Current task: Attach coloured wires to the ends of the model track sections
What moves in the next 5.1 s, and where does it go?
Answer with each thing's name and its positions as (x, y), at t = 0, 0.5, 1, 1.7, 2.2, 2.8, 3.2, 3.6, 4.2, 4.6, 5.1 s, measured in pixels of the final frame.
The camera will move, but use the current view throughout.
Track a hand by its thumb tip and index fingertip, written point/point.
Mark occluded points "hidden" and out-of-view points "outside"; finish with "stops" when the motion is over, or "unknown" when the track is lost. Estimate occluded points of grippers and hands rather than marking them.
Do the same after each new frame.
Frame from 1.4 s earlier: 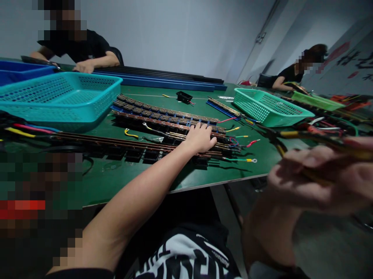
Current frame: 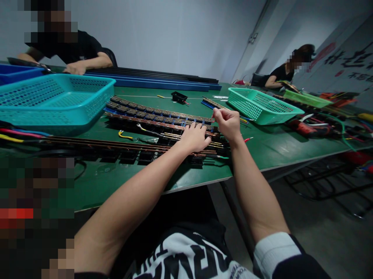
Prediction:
yellow and black pliers: (219, 118) (227, 114) (239, 126) (234, 130) (225, 135) (240, 132) (253, 147) (236, 142) (226, 145) (238, 144) (252, 149)
right hand: (213, 108)/(213, 120) (233, 99)/(226, 109) (257, 118)/(246, 120) (241, 124)/(230, 131) (220, 131)/(216, 135) (260, 124)/(251, 127) (286, 146)/(268, 144) (259, 137)/(245, 140) (220, 146)/(218, 150) (256, 139)/(246, 144) (274, 152)/(268, 149)

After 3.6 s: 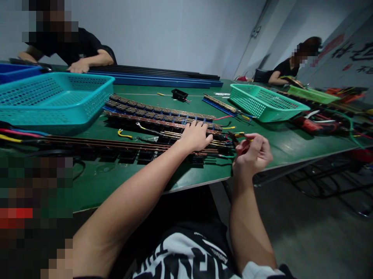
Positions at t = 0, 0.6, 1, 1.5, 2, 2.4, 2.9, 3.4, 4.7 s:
yellow and black pliers: (239, 140) (228, 143) (241, 142) (255, 147) (251, 154) (239, 151) (237, 153) (247, 156) (246, 173)
right hand: (263, 135)/(248, 138) (222, 144)/(219, 148) (260, 137)/(249, 142) (280, 150)/(272, 148) (281, 158)/(267, 159) (237, 159)/(233, 163) (230, 164)/(228, 169) (270, 161)/(257, 161) (271, 183)/(259, 181)

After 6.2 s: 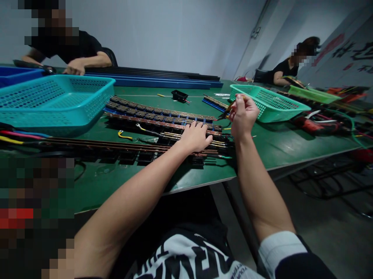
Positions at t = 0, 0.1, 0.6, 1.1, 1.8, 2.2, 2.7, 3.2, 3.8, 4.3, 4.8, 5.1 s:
yellow and black pliers: (230, 109) (229, 109) (223, 114) (216, 119) (221, 114) (231, 111) (245, 125) (243, 127) (222, 136) (245, 130) (263, 153) (258, 147)
right hand: (240, 91)/(236, 96) (237, 94)/(234, 98) (225, 99)/(222, 110) (212, 110)/(213, 118) (222, 101)/(219, 111) (239, 98)/(234, 99) (269, 115)/(254, 116) (257, 118)/(247, 121) (213, 134)/(212, 138) (267, 121)/(254, 125) (298, 155)/(280, 149) (289, 147)/(271, 144)

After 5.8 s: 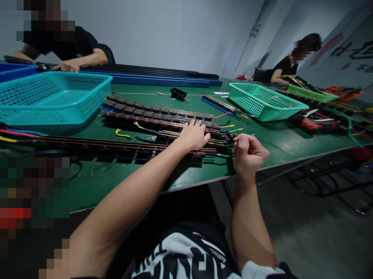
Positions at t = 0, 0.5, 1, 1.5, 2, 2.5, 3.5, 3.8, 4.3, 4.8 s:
yellow and black pliers: (235, 141) (226, 143) (243, 143) (269, 158) (250, 153) (236, 147) (260, 178) (252, 172) (240, 170) (285, 157)
right hand: (242, 136)/(234, 141) (223, 144)/(219, 147) (267, 137)/(254, 142) (310, 165)/(287, 157) (275, 150)/(261, 151) (232, 157)/(228, 160) (306, 186)/(282, 173) (286, 175)/(269, 171) (250, 178)/(244, 182) (341, 150)/(311, 138)

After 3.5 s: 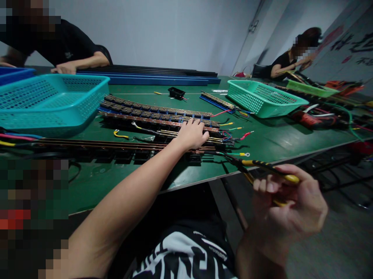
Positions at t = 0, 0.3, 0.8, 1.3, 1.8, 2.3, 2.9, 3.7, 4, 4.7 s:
yellow and black pliers: (258, 175) (250, 169) (238, 167) (282, 154) (226, 105) (226, 106) (211, 116) (239, 107) (238, 119) (222, 129)
right hand: (304, 182)/(280, 169) (284, 171)/(267, 168) (249, 175)/(243, 179) (338, 145)/(308, 134) (233, 91)/(228, 94) (233, 92)/(227, 96) (206, 109)/(209, 119) (257, 91)/(244, 97) (257, 108)/(242, 112) (214, 123)/(213, 130)

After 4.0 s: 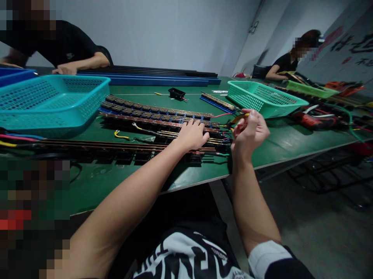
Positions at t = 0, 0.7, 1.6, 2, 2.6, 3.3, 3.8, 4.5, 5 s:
yellow and black pliers: (238, 120) (222, 130) (252, 142) (235, 139) (229, 146) (248, 141) (254, 150) (235, 146) (250, 152)
right hand: (257, 109)/(242, 113) (214, 124)/(213, 130) (279, 138)/(268, 133) (251, 132)/(239, 139) (221, 143)/(221, 147) (271, 135)/(263, 134) (283, 144)/(270, 145) (232, 153)/(229, 157) (274, 150)/(265, 149)

